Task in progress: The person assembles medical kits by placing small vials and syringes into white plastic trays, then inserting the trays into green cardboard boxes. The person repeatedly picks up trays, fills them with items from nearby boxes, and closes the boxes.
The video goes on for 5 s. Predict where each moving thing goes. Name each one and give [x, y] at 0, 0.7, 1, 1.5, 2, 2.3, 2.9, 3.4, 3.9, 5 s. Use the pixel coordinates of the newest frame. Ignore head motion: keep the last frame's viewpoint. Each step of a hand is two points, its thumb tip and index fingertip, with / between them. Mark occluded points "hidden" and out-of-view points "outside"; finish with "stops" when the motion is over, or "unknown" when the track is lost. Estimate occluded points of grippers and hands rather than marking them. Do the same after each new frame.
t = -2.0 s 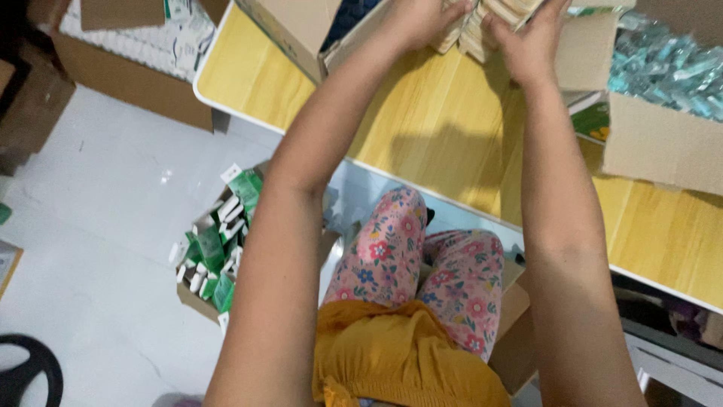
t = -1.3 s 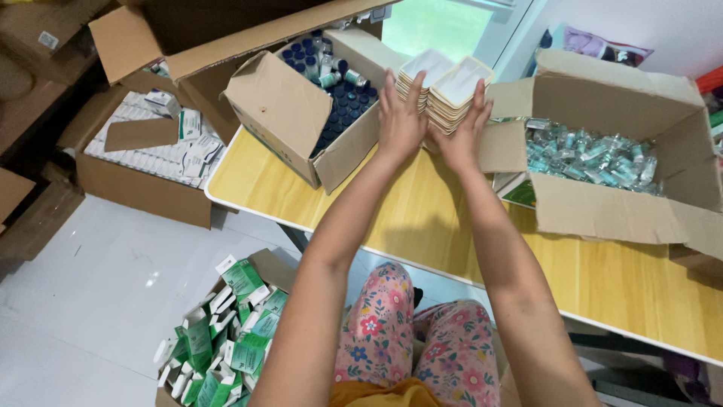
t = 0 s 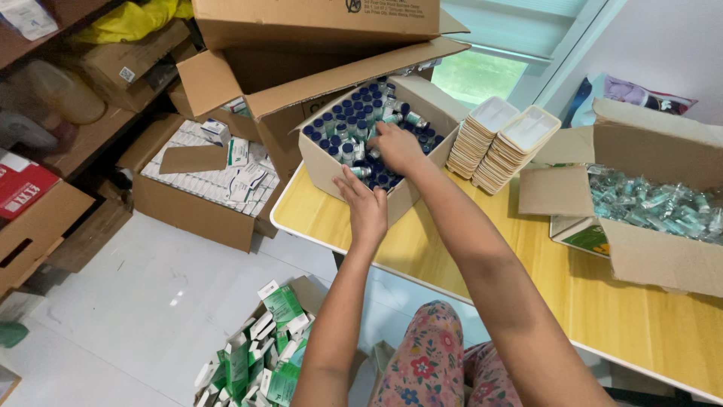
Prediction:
cardboard box of blue-capped vials: [373, 141] [383, 154] stops
blue-capped glass vial: [374, 151] [505, 232] [517, 257] [514, 260] [492, 236] [478, 226] [479, 230] [478, 231] [480, 229] [493, 222]
clear glass ampoule: hidden hidden hidden hidden hidden hidden [580, 164] [583, 199] [499, 234] [510, 228]
left hand: [377, 187]/[342, 168] [463, 234]/[454, 204] [522, 274]/[519, 244] [524, 273]/[521, 254] [499, 245]/[496, 230] [490, 237]/[483, 220] [491, 239]/[486, 221] [488, 238]/[481, 221] [485, 239]/[481, 220] outside
right hand: [384, 150]/[371, 148] [499, 239]/[509, 225] [515, 264]/[524, 251] [689, 265]/[702, 251] [649, 250]/[662, 240] [647, 251]/[659, 231] [600, 183]/[600, 183] [614, 186]/[621, 184] [508, 227]/[505, 220] outside

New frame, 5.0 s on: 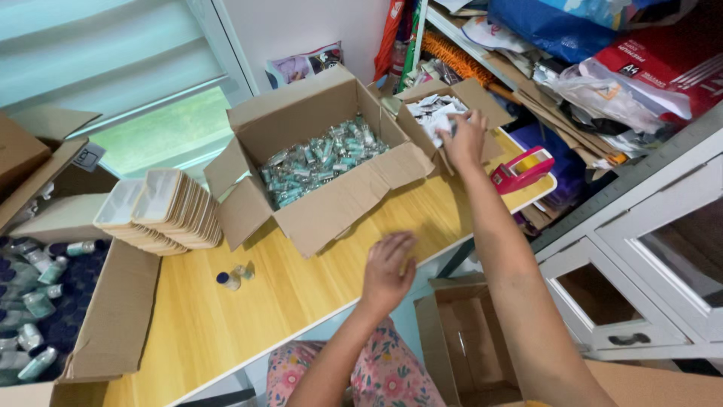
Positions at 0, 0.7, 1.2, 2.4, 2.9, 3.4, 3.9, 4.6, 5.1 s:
folded white paper leaflet: [445, 127] [313, 272] [234, 316] [241, 308] stops
green and white medicine carton: hidden hidden hidden outside outside [112, 395] [102, 391] outside outside
left hand: [414, 260]/[412, 239] [288, 298]/[279, 285] outside outside [217, 401]/[203, 377] [215, 336]/[172, 306] [170, 342]/[132, 323] [202, 334]/[124, 339] [188, 344]/[125, 341]
right hand: [439, 130]/[449, 116] [323, 277]/[322, 266] [228, 323]/[219, 312] outside [221, 357]/[209, 329] [199, 334]/[189, 285] [191, 313]/[175, 286] [197, 311]/[194, 300] [172, 350]/[166, 335]

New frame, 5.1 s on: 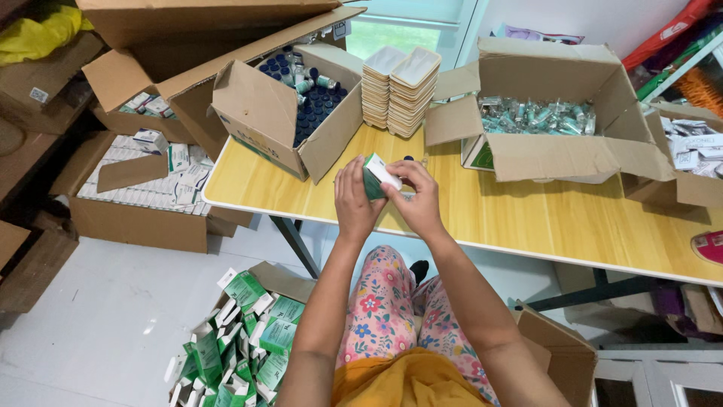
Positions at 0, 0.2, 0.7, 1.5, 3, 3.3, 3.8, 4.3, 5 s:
green and white medicine carton: [380, 179] [380, 180] [363, 178] [356, 163] [388, 164] stops
left hand: [384, 191]/[362, 158] [387, 192]/[364, 159] [388, 194]/[377, 159] [360, 190]/[340, 163] [377, 93]/[353, 50] [380, 94]/[359, 64] [383, 91]/[363, 73] [385, 95]/[365, 73] [384, 93]/[358, 70]
right hand: [386, 184]/[389, 171] [386, 178]/[390, 171] [389, 188]/[397, 167] [383, 214]/[385, 197] [374, 77]/[371, 71] [373, 76]/[370, 73] [373, 76]/[371, 68] [371, 70]/[372, 64] [384, 31]/[381, 27]

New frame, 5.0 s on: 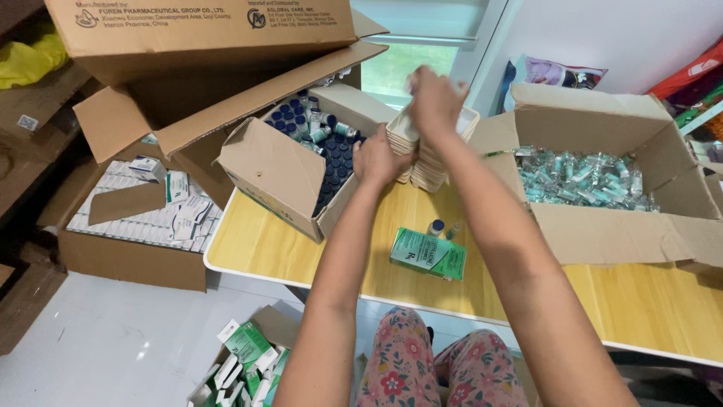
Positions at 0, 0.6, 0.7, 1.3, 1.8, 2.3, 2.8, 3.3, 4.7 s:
clear glass ampoule: [453, 232] [453, 232] [453, 232] [453, 232] [453, 232] [453, 232] [460, 232] [467, 233] [376, 261]
white plastic tray: [443, 90] [409, 139] [380, 192] [345, 235] [334, 239] [335, 243] [342, 255] [386, 264] [386, 267]
white plastic tray: hidden [409, 137] [382, 190] [422, 202] [374, 228] stops
white plastic tray: hidden [408, 137] [380, 190] [346, 233] [337, 237] [400, 213] [389, 208] stops
left hand: [415, 154]/[385, 126] [387, 180]/[380, 157] [364, 194]/[392, 185] [332, 227]/[356, 224] [331, 236]/[336, 224] [334, 238]/[345, 232] [323, 251]/[343, 234] [366, 258]/[386, 242] [380, 274]/[372, 256]
right hand: [418, 87]/[414, 82] [428, 165]/[430, 161] [399, 229]/[400, 218] [424, 221]/[423, 220] [356, 262]/[353, 256] [410, 228]/[410, 234] [434, 224]/[437, 212] [480, 230]/[480, 224] [451, 231]/[452, 214]

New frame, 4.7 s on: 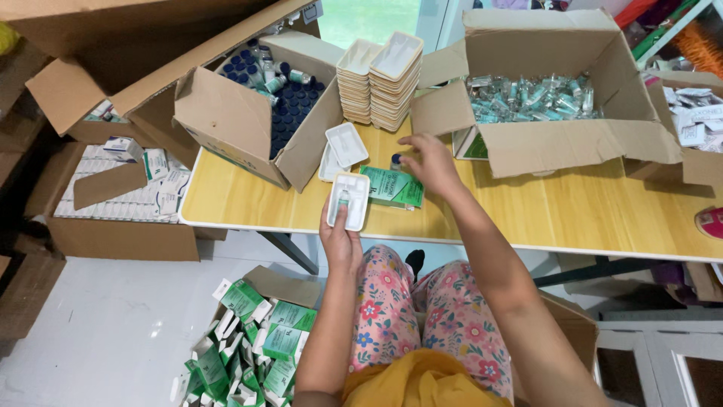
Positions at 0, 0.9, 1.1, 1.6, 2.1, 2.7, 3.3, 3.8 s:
blue-capped glass vial: [396, 162] hidden hidden [391, 175] [384, 181] [356, 202] [352, 207] [461, 230]
clear glass ampoule: [343, 201] [352, 200] [351, 200] [357, 193] [363, 197] [368, 210] [368, 213] [488, 242]
white plastic tray: [348, 201] [357, 201] [358, 200] [353, 196] [357, 193] [362, 194] [362, 198] [483, 231]
left hand: [342, 207]/[335, 193] [352, 208]/[341, 189] [354, 207]/[343, 189] [342, 203]/[334, 185] [367, 206]/[342, 181] [343, 210]/[346, 181] [355, 211]/[346, 185] [461, 240]/[463, 216]
right hand: [404, 160]/[404, 144] [374, 189]/[368, 182] [365, 182]/[363, 179] [369, 179]/[375, 168] [370, 182]/[372, 169] [361, 197]/[355, 180] [367, 205]/[362, 188] [633, 190]/[638, 180]

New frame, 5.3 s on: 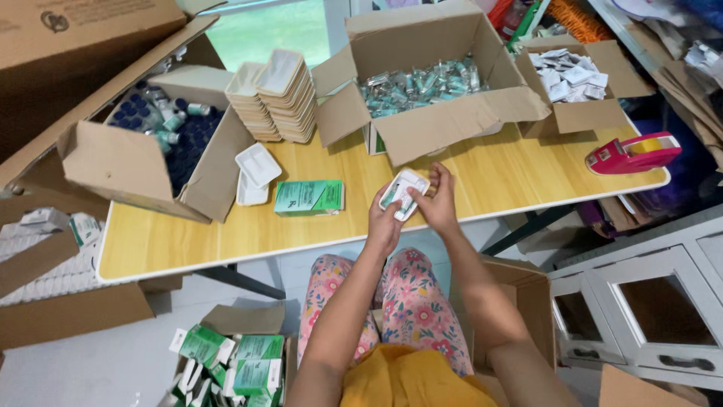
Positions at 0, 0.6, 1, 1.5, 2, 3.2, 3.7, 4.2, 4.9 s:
green and white medicine carton: [310, 197] [308, 206] [325, 201] [335, 249] [335, 252] [317, 238] [310, 226] [307, 215] [336, 213]
white plastic tray: [403, 194] [401, 195] [402, 198] [398, 201] [398, 201] [398, 201] [397, 199] [352, 204] [351, 211]
folded white paper leaflet: [409, 190] [407, 192] [408, 197] [402, 200] [402, 200] [402, 200] [400, 202] [355, 206] hidden
left hand: [399, 203]/[392, 184] [334, 223]/[335, 177] [339, 219]/[329, 171] [358, 269]/[334, 221] [354, 283]/[328, 223] [341, 258]/[312, 214] [326, 239]/[321, 198] [323, 238]/[310, 188] [357, 232]/[343, 179]
right hand: [411, 190]/[426, 169] [401, 192]/[417, 179] [409, 191]/[420, 177] [354, 246]/[351, 222] [355, 274]/[342, 214] [362, 245]/[360, 187] [397, 219]/[393, 187] [358, 220]/[352, 192] [350, 238]/[350, 202]

